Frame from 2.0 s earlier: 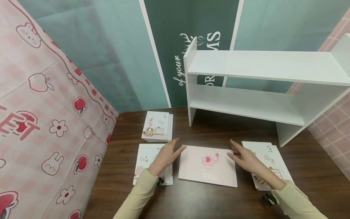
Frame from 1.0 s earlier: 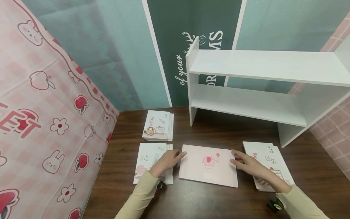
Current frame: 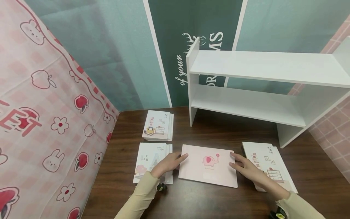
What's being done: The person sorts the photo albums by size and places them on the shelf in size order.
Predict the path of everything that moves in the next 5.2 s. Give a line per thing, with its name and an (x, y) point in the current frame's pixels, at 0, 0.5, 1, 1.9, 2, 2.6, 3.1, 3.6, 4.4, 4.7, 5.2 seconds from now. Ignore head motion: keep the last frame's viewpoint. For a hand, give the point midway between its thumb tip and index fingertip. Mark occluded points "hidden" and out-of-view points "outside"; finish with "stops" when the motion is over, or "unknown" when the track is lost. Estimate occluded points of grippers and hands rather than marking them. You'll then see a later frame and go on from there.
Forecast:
stack of large pink elephant photo albums: (208, 165) (208, 165) (207, 165) (207, 165) (206, 164) (206, 164) (206, 164) (207, 162) (208, 159) (209, 158) (210, 156)
left hand: (189, 157) (189, 157) (187, 158) (185, 159) (185, 159) (184, 161) (183, 160) (184, 159) (184, 154) stops

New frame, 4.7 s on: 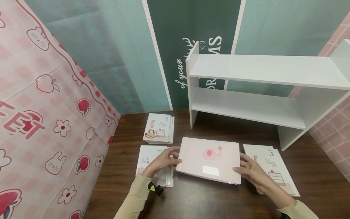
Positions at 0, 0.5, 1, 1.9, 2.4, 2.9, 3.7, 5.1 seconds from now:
stack of large pink elephant photo albums: (209, 160) (210, 158) (211, 156) (214, 153) (214, 151) (214, 150) (215, 149) (216, 144)
left hand: (185, 156) (185, 154) (186, 152) (187, 148) (187, 147) (187, 146) (188, 144) (187, 140)
right hand: (240, 161) (241, 159) (242, 158) (245, 155) (246, 152) (246, 151) (247, 150) (249, 145)

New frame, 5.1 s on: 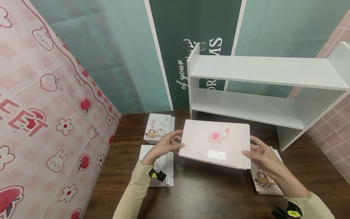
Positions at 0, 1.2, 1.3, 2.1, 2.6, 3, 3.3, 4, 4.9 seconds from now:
stack of large pink elephant photo albums: (216, 143) (217, 139) (217, 139) (218, 137) (219, 136) (220, 134) (220, 133) (220, 131) (221, 129)
left hand: (188, 139) (188, 135) (187, 135) (188, 133) (189, 132) (190, 131) (190, 129) (189, 127) (189, 125)
right hand: (249, 145) (252, 141) (252, 141) (253, 139) (255, 139) (257, 137) (257, 136) (257, 134) (258, 132)

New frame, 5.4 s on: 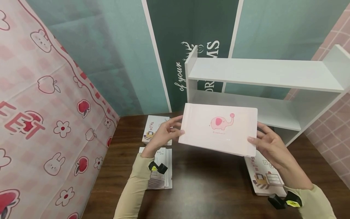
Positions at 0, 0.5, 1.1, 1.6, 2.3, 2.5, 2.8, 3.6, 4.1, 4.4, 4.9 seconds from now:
stack of large pink elephant photo albums: (219, 129) (219, 128) (219, 127) (219, 126) (220, 124) (221, 124) (221, 123) (221, 121) (222, 118) stops
left hand: (187, 125) (187, 124) (186, 123) (186, 122) (187, 120) (187, 119) (187, 119) (186, 117) (187, 115) (186, 114) (186, 111)
right hand: (256, 132) (257, 131) (256, 131) (256, 130) (258, 128) (259, 127) (259, 127) (260, 124) (261, 122) stops

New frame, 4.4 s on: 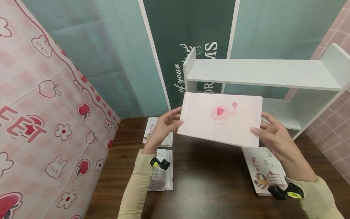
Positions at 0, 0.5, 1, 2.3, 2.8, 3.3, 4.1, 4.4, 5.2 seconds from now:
stack of large pink elephant photo albums: (221, 118) (221, 116) (221, 113) (221, 109) (221, 106) (221, 105) (223, 102) (222, 101) (222, 97)
left hand: (185, 115) (185, 112) (185, 110) (184, 105) (184, 102) (184, 100) (185, 98) (185, 98) (185, 93)
right hand: (260, 121) (260, 119) (259, 116) (261, 112) (260, 110) (261, 107) (263, 105) (264, 104) (265, 96)

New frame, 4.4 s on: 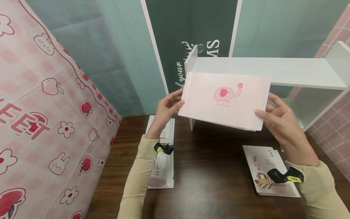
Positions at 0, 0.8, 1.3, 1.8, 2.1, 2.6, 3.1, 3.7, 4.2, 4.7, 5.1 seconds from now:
stack of large pink elephant photo albums: (224, 100) (224, 95) (225, 93) (226, 90) (226, 90) (227, 90) (227, 89) stops
right hand: (265, 102) (267, 95) (265, 94) (265, 99) (262, 102) (260, 104) (262, 102) stops

